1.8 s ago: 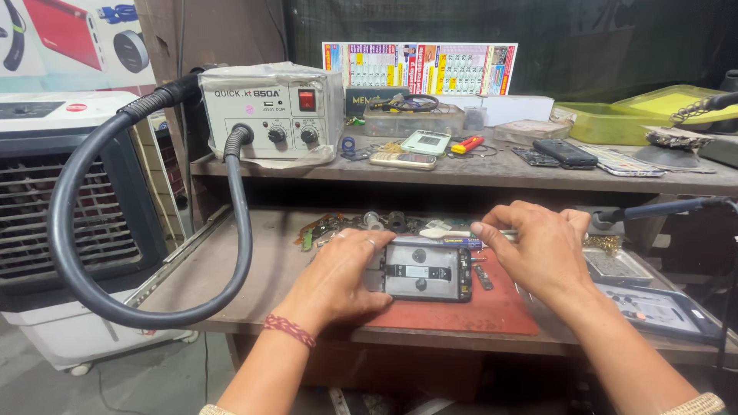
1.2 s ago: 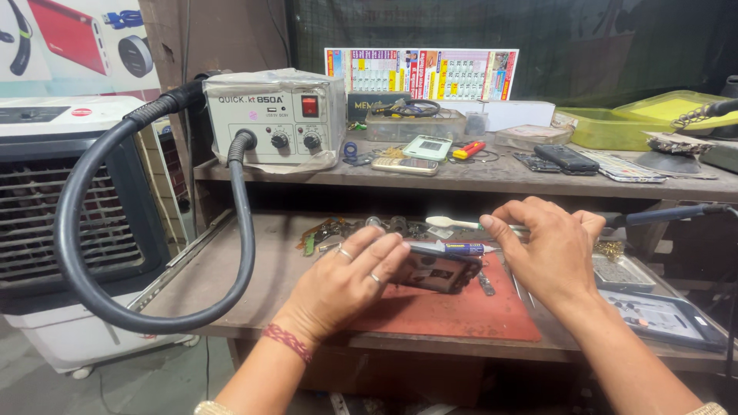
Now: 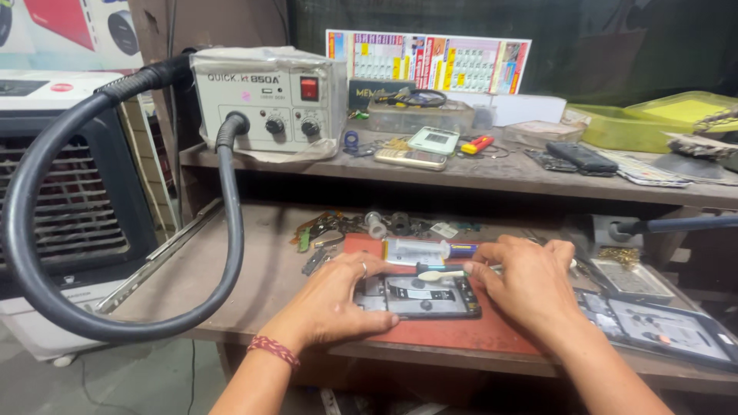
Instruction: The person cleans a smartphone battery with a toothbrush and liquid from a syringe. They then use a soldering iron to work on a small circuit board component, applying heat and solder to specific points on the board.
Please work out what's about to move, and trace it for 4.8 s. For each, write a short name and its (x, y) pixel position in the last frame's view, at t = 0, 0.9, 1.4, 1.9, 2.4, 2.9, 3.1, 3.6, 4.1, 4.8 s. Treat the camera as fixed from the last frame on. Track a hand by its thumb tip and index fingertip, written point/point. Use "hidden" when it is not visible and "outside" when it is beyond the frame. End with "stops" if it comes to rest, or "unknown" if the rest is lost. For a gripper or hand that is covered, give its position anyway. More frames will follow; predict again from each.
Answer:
white and green toothbrush: (484, 271) (442, 265) (460, 269) (459, 269) (513, 274) (497, 254) (458, 239) (374, 223) (381, 229) (389, 231)
left hand: (393, 323)/(407, 269) (386, 324)/(379, 252) (386, 325)/(380, 253) (388, 327)/(391, 274) (386, 324)/(388, 277) (390, 290)/(373, 244) (361, 265)/(349, 218) (344, 271)/(341, 223) (345, 273)/(343, 227) (348, 276)/(353, 249)
right hand: (470, 266)/(480, 265) (434, 266)/(442, 265) (454, 266)/(464, 268) (446, 266)/(452, 260) (491, 266)/(500, 268) (484, 253)/(485, 249) (454, 244)/(451, 237) (390, 231)/(383, 227) (401, 234)/(391, 237) (398, 259)/(400, 252)

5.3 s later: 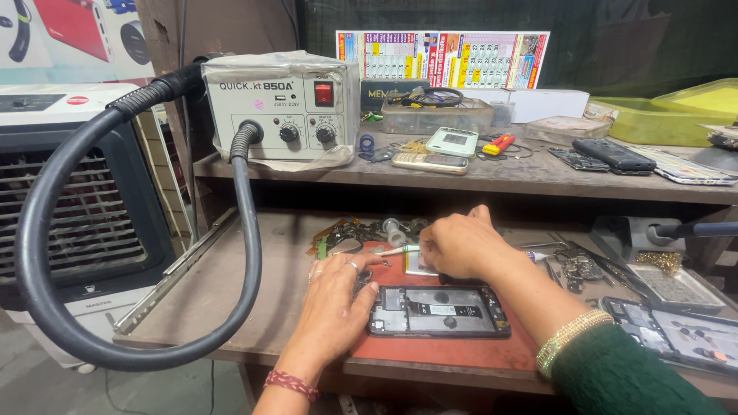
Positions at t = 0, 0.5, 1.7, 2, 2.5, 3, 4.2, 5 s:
white and green toothbrush: (422, 247) (400, 249) (400, 249) (400, 249) (400, 249) (400, 249) hidden (406, 239)
white phone battery with yellow edges: (422, 264) (422, 262) (425, 259) (425, 260) (412, 245) (451, 255) (412, 232) (353, 225)
left hand: (372, 288)/(377, 262) (373, 288)/(378, 264) (371, 284)/(376, 263) (370, 286)/(378, 266) (374, 287)/(367, 254) (357, 277)/(359, 262) (389, 229)/(400, 223) (349, 237)/(342, 213)
right hand: (428, 264)/(434, 262) (421, 273)/(433, 256) (427, 247)/(410, 233) (422, 247)/(408, 238) (419, 230)/(406, 216) (456, 236)/(445, 227) (442, 261)/(438, 211) (410, 249)/(410, 238)

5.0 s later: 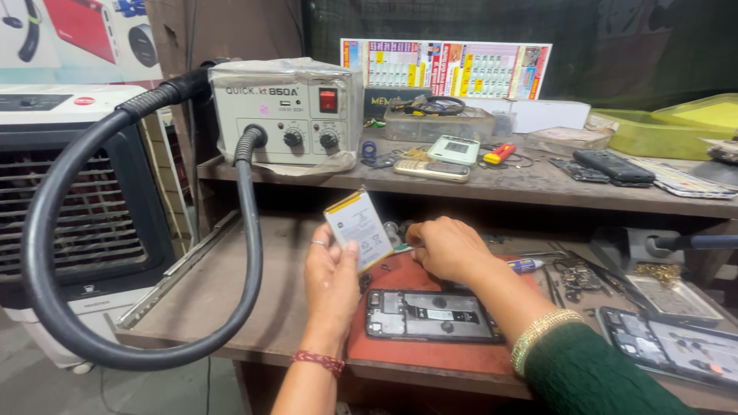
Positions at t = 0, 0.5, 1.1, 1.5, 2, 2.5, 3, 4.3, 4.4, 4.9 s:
white and green toothbrush: (411, 247) (409, 251) (447, 223) (435, 247) (442, 260) (445, 264) (451, 260) (455, 261) (460, 251) (436, 277)
white phone battery with yellow edges: (359, 232) (361, 237) (362, 241) (372, 252) (373, 254) (371, 256) (374, 261) (382, 263) (384, 265) (365, 251)
left hand: (353, 243)/(346, 219) (352, 247)/(347, 223) (349, 247)/(351, 226) (355, 253)/(366, 226) (352, 252)/(365, 226) (352, 250)/(365, 226) (353, 254)/(365, 228) (361, 256)/(373, 230) (364, 256)/(376, 232) (343, 255)/(331, 228)
right hand: (413, 256)/(413, 245) (413, 258)/(410, 249) (440, 225)/(441, 212) (438, 256)/(427, 242) (440, 266)/(434, 258) (439, 266)/(437, 266) (444, 262)/(444, 261) (439, 264)/(447, 259) (447, 251)/(458, 252) (425, 283)/(435, 271)

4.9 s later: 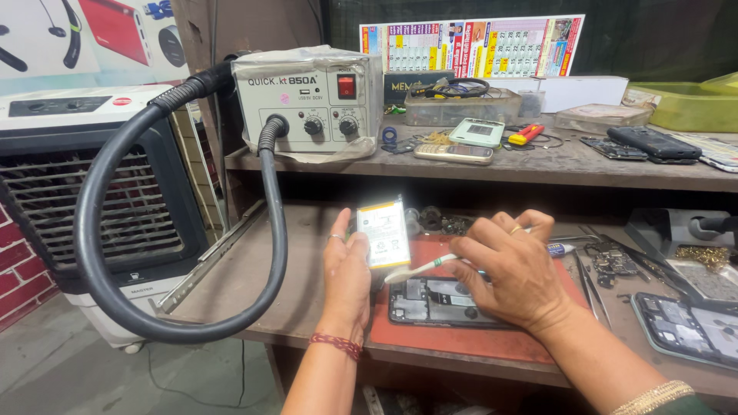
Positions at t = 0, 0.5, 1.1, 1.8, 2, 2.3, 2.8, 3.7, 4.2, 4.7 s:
white and green toothbrush: (455, 257) (451, 253) (480, 230) (478, 221) (466, 232) (467, 233) (472, 232) (451, 235) (451, 215) (466, 199)
white phone battery with yellow edges: (384, 234) (392, 236) (397, 240) (415, 248) (419, 251) (419, 255) (415, 249) (410, 247) (405, 248) (403, 244)
left hand: (362, 238)/(350, 211) (374, 241)/(357, 207) (380, 242)/(379, 209) (397, 238)/(409, 213) (401, 240)/(413, 214) (400, 246)/(412, 217) (396, 238)/(405, 212) (370, 221)/(403, 212) (396, 247)/(398, 209) (392, 244)/(390, 210)
right hand: (444, 263)/(455, 251) (439, 260)/(450, 254) (467, 231)/(481, 236) (470, 224)/(480, 221) (459, 237)/(466, 233) (457, 240)/(468, 234) (458, 237)/(469, 237) (447, 243)/(460, 239) (442, 227)/(457, 221) (459, 204)/(469, 199)

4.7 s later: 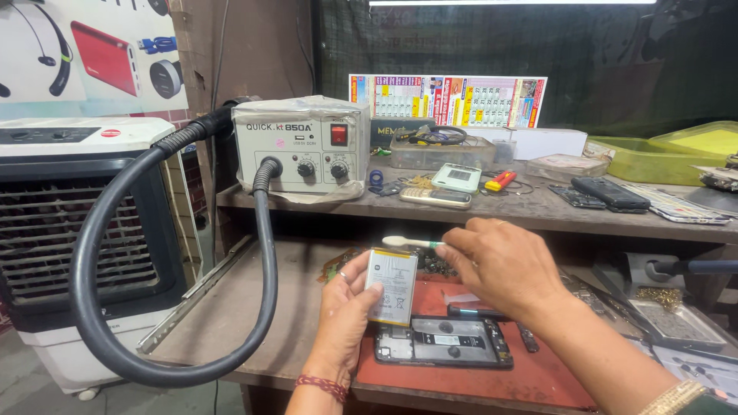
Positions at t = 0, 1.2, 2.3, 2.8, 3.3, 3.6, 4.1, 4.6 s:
white and green toothbrush: (447, 247) (417, 244) (426, 283) (463, 261) (473, 273) (470, 279) (465, 286) (464, 292)
white phone battery with yellow edges: (390, 287) (388, 282) (378, 280) (368, 271) (364, 267) (356, 275) (360, 296) (366, 313)
left hand: (380, 287)/(378, 254) (379, 273)/(400, 253) (333, 260)/(362, 248) (347, 271)/(348, 246) (352, 268)/(353, 251) (345, 283)/(357, 261) (345, 305)/(362, 292) (357, 326)/(369, 307)
right hand: (441, 251)/(450, 247) (402, 260)/(398, 249) (414, 289)/(420, 282) (462, 261)/(466, 259) (468, 275)/(476, 271) (465, 280)/(473, 275) (462, 290)/(468, 287) (461, 294)/(467, 292)

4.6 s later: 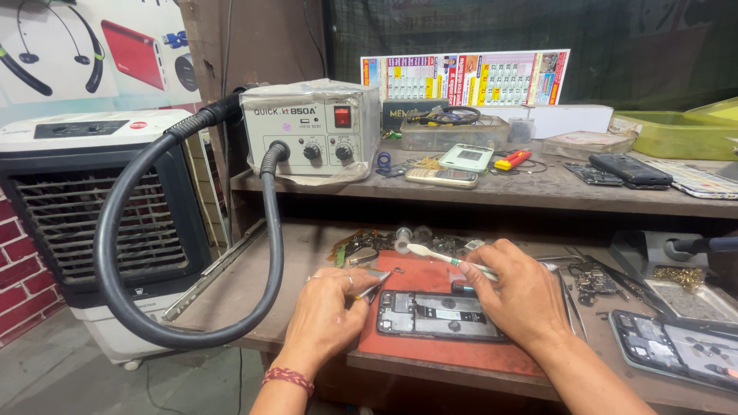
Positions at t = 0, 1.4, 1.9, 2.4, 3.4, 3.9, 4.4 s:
white and green toothbrush: (467, 265) (480, 255) (518, 246) (541, 242) (534, 255) (534, 252) (529, 257)
white phone battery with yellow edges: (369, 285) (357, 283) (359, 281) (360, 281) (353, 279) stops
black and blue screwdriver: (466, 288) (466, 288) (466, 288) (466, 288) (492, 285) (457, 252) (456, 259)
left hand: (362, 297)/(374, 280) (368, 296)/(370, 275) (367, 298)/(370, 276) (369, 297)/(368, 276) (460, 284)/(461, 282) (420, 257)/(423, 261) (427, 262)/(428, 261)
right hand: (463, 267)/(470, 265) (475, 254)/(483, 253) (515, 245)/(524, 246) (541, 239)/(548, 243) (531, 252)/(541, 256) (533, 251)/(543, 254) (528, 257)/(540, 259)

